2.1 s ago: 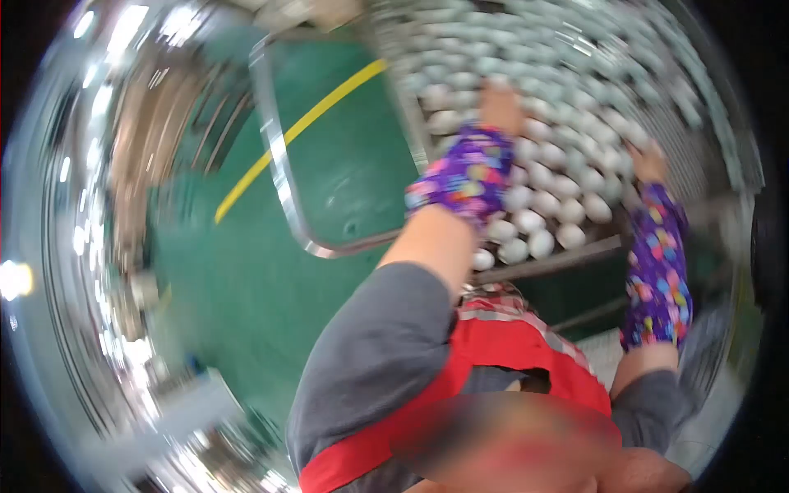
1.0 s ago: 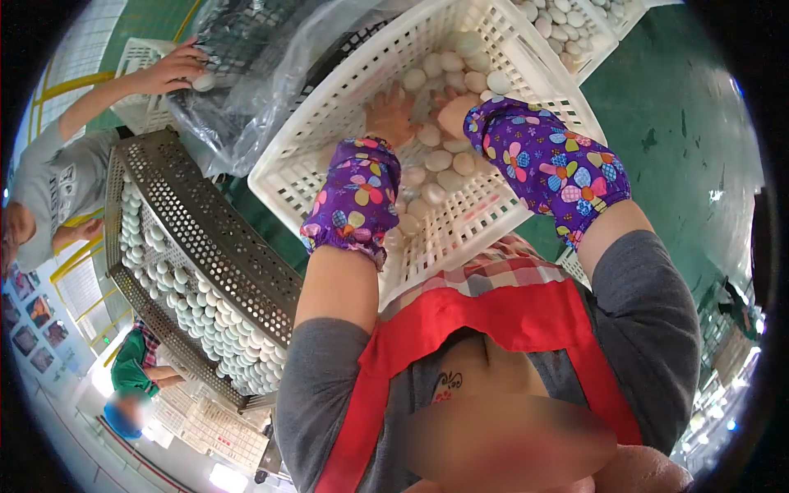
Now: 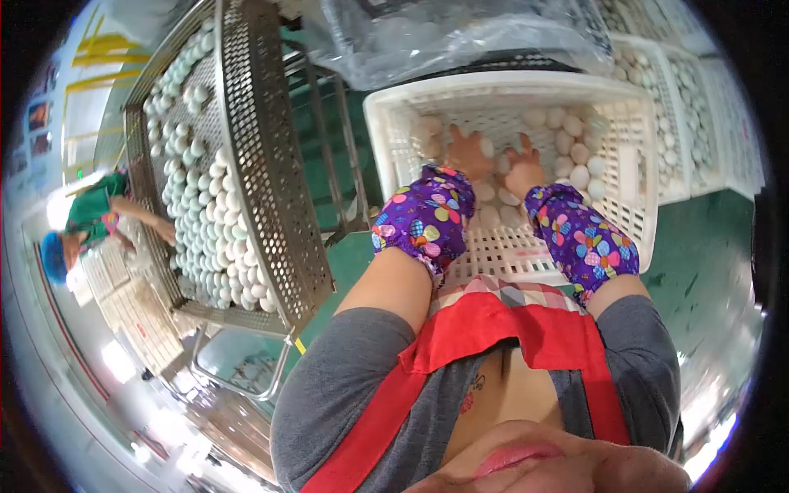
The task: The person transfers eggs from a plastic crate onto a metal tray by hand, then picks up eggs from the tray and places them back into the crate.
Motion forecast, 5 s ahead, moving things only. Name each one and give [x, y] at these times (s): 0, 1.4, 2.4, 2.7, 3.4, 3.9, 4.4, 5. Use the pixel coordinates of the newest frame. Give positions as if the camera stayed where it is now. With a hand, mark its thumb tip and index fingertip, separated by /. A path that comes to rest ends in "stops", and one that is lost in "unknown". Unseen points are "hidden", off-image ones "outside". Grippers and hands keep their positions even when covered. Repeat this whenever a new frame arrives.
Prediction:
handful of pale eggs: [481, 150] [218, 293] hidden hidden hidden hidden hidden hidden
handful of pale eggs: [510, 163] [216, 138] hidden hidden hidden hidden hidden hidden
handful of pale eggs: hidden hidden hidden hidden [537, 122] [532, 119] [513, 110] [431, 51]
handful of white eggs: hidden hidden hidden hidden [580, 58] [564, 59] [551, 57] [549, 40]
left hand: [496, 160]/[478, 135] [223, 284]/[215, 284] [226, 267]/[215, 268] [235, 245]/[216, 242] [523, 162]/[542, 114] [527, 154]/[546, 120] [510, 147]/[526, 126] [487, 101]/[456, 54]
right hand: [500, 175]/[506, 151] [201, 151]/[212, 129] [217, 213]/[193, 200] [492, 155]/[488, 137] [587, 78]/[580, 53] [552, 71]/[561, 51] [554, 78]/[547, 64] [560, 89]/[555, 69]

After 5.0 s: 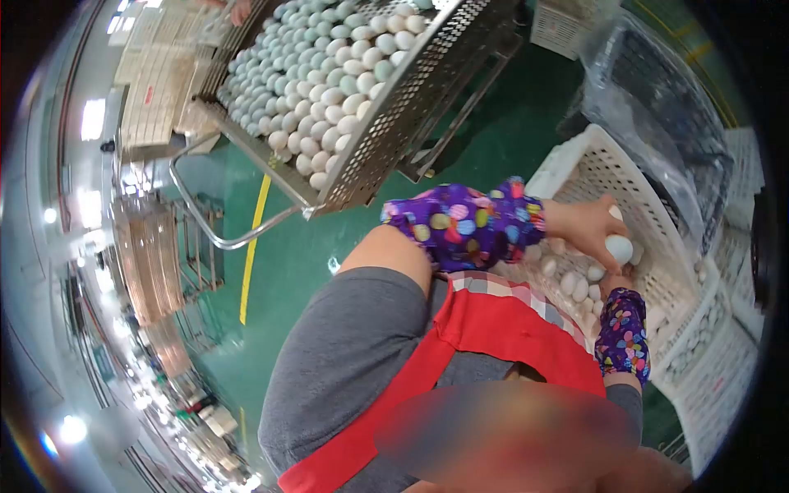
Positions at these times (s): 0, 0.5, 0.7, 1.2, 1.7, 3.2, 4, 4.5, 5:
handful of pale eggs: [615, 237] [339, 90] [333, 42] hidden hidden hidden hidden hidden hidden
handful of white eggs: [631, 270] [646, 269] [559, 95] [451, 15] [468, 20] hidden hidden hidden hidden
handful of white eggs: hidden hidden hidden hidden hidden hidden [522, 268] [526, 280] [544, 183]
handful of white eggs: hidden hidden hidden hidden hidden hidden [577, 266] [583, 285] [570, 266]
left hand: [606, 276]/[614, 244] [346, 82]/[352, 80] [350, 42]/[341, 42] [380, 11]/outside [381, 19]/[372, 9] [352, 107]/[346, 85] [511, 281]/[528, 265] [523, 291]/[526, 277] [544, 204]/[542, 186]
right hand: [602, 287]/[611, 277] [657, 253]/[649, 241] [573, 73]/[553, 66] [431, 6]/[455, 1] [452, 22]/[464, 15] [620, 253]/[638, 249] [567, 276]/[572, 255] [574, 283]/[586, 277] [556, 273]/[568, 261]

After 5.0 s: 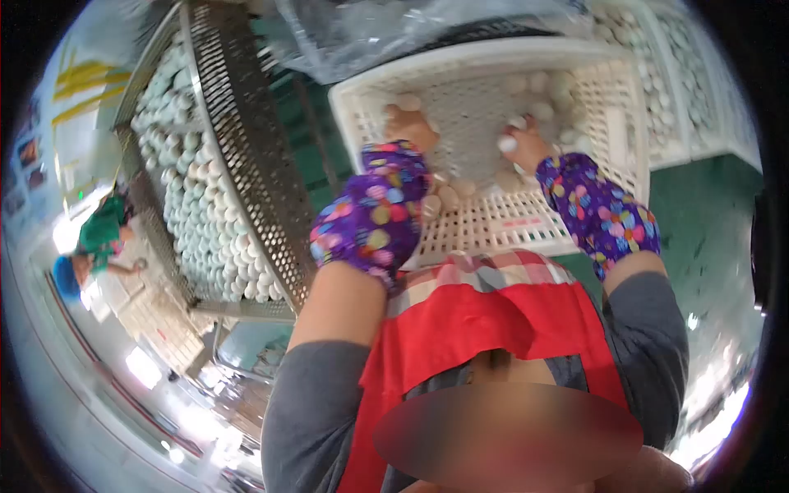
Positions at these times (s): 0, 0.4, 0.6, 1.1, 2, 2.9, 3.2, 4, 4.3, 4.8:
handful of white eggs: [406, 111] [402, 114] [433, 120] [192, 144] [198, 141] hidden hidden hidden hidden hidden
handful of white eggs: [512, 134] [508, 137] [442, 124] [210, 128] [201, 118] hidden hidden hidden hidden hidden
handful of pale eggs: hidden hidden hidden hidden hidden hidden [463, 188] hidden hidden [447, 128]
handful of white eggs: hidden hidden hidden hidden hidden [534, 184] [532, 171] [530, 164] [513, 164] [485, 183]
left hand: [426, 125]/[409, 114] [456, 131]/[434, 123] [445, 159]/[435, 120] [194, 139]/[194, 140] [207, 139]/[196, 135] [440, 215]/[452, 190] [467, 208]/[460, 188] [469, 203]/[458, 186] [470, 201]/[458, 187] [463, 150]/[448, 130]
right hand: [506, 154]/[505, 132] [501, 156]/[501, 133] [511, 125]/[506, 109] [201, 138]/[204, 110] [211, 134]/[201, 119] [547, 180]/[556, 163] [539, 184]/[541, 151] [532, 188]/[518, 163] [508, 182]/[509, 164] [484, 203]/[488, 182]

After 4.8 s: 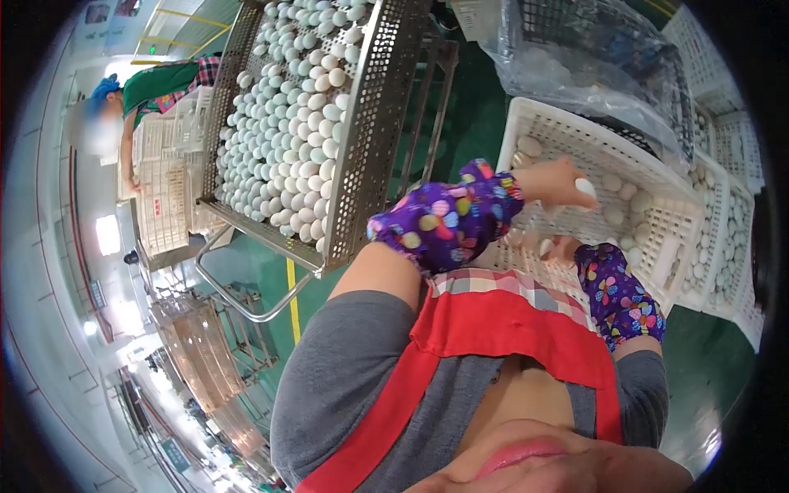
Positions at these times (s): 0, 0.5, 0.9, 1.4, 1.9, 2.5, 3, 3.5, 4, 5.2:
handful of pale eggs: [582, 189] [320, 102] [339, 75] [341, 61] hidden hidden hidden hidden hidden hidden
handful of white eggs: [551, 248] [613, 209] [335, 51] [367, 51] [335, 82] hidden hidden hidden hidden hidden
bunch of pale green eggs: hidden hidden hidden hidden hidden hidden hidden [314, 130] [310, 94] hidden
left hand: [589, 209]/[577, 190] [322, 95]/[323, 90] [349, 85]/[341, 73] [357, 80]/[351, 67] [353, 122]/[338, 106] [466, 147]/[479, 135] [494, 162]/[501, 150] [308, 136]/[302, 128] [309, 102]/[309, 90] [325, 145]/[331, 137]
right hand: [543, 262]/[551, 248] [618, 200]/[610, 192] [326, 62]/[336, 41] [363, 59]/[367, 45] [341, 89]/[328, 72] [614, 190]/[619, 182] [588, 216]/[594, 205] [497, 230]/[501, 221] [496, 224]/[500, 217] [507, 222]/[511, 212]

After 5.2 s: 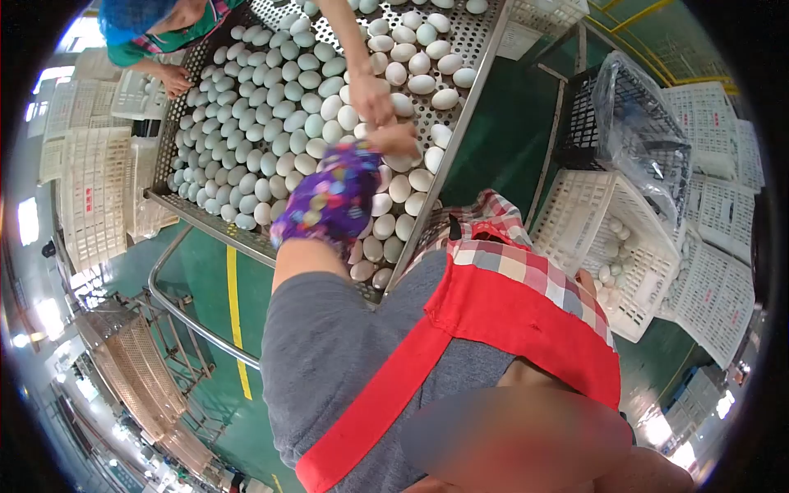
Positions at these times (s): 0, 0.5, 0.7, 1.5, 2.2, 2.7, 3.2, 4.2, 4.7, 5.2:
bunch of pale green eggs: hidden [267, 143] [252, 132] [271, 108] hidden hidden hidden hidden hidden hidden
handful of pale green and white eggs: hidden hidden hidden hidden [623, 236] [623, 236] [621, 242] [637, 252] [484, 153] [391, 147]
handful of pale eggs: hidden hidden hidden hidden hidden [634, 254] [621, 264] [639, 256] [651, 250] [416, 102]
left hand: [412, 153]/[410, 141] [247, 139]/[261, 121] [228, 134]/[242, 116] [238, 104]/[251, 92] [577, 188]/[596, 179] [618, 269]/[634, 254] [611, 259]/[622, 251] [634, 269]/[634, 250] [521, 180]/[497, 151] [421, 167]/[404, 150]
right hand: [570, 277]/[573, 269] [574, 278]/[577, 270] [575, 278]/[578, 270] [577, 286]/[581, 278] [602, 285]/[606, 280] [630, 247]/[640, 247] [617, 268]/[625, 258] [600, 268]/[606, 256] [640, 244]/[649, 238] [413, 131]/[410, 110]

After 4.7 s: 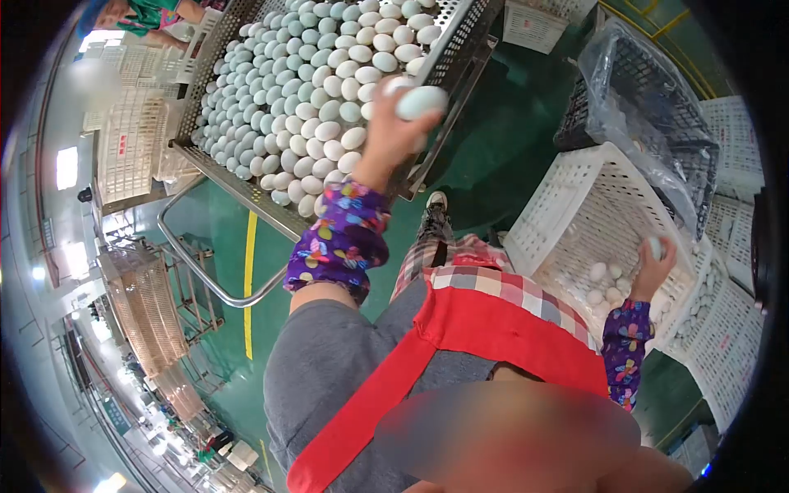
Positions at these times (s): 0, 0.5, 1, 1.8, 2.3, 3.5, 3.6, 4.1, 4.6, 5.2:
handful of pale green and white eggs: [414, 99] [358, 109] [357, 113] hidden hidden hidden hidden hidden hidden hidden
handful of pale eggs: [655, 249] [379, 66] [388, 69] hidden hidden hidden hidden hidden hidden hidden
handful of white eggs: hidden hidden hidden hidden hidden [563, 247] [568, 254] [596, 265] [528, 68] outside
handful of pale eggs: hidden hidden hidden [619, 272] [626, 255] [630, 259] [624, 251] [624, 254] [658, 142] outside
left hand: [447, 121]/[425, 96] [381, 126]/[368, 111] [384, 130]/[368, 109] [585, 251]/[602, 241] [559, 251]/[567, 223] [564, 259]/[561, 245] [568, 268]/[564, 254] [613, 269]/[606, 270] [507, 37]/[539, 56] outside
right hand: [641, 239]/[653, 234] [374, 92]/[376, 75] [387, 91]/[379, 69] [587, 276]/[597, 257] [610, 256]/[611, 243] [619, 257]/[629, 255] [613, 251]/[625, 248] [626, 239]/[625, 234] [659, 149]/[659, 127] [425, 1]/outside

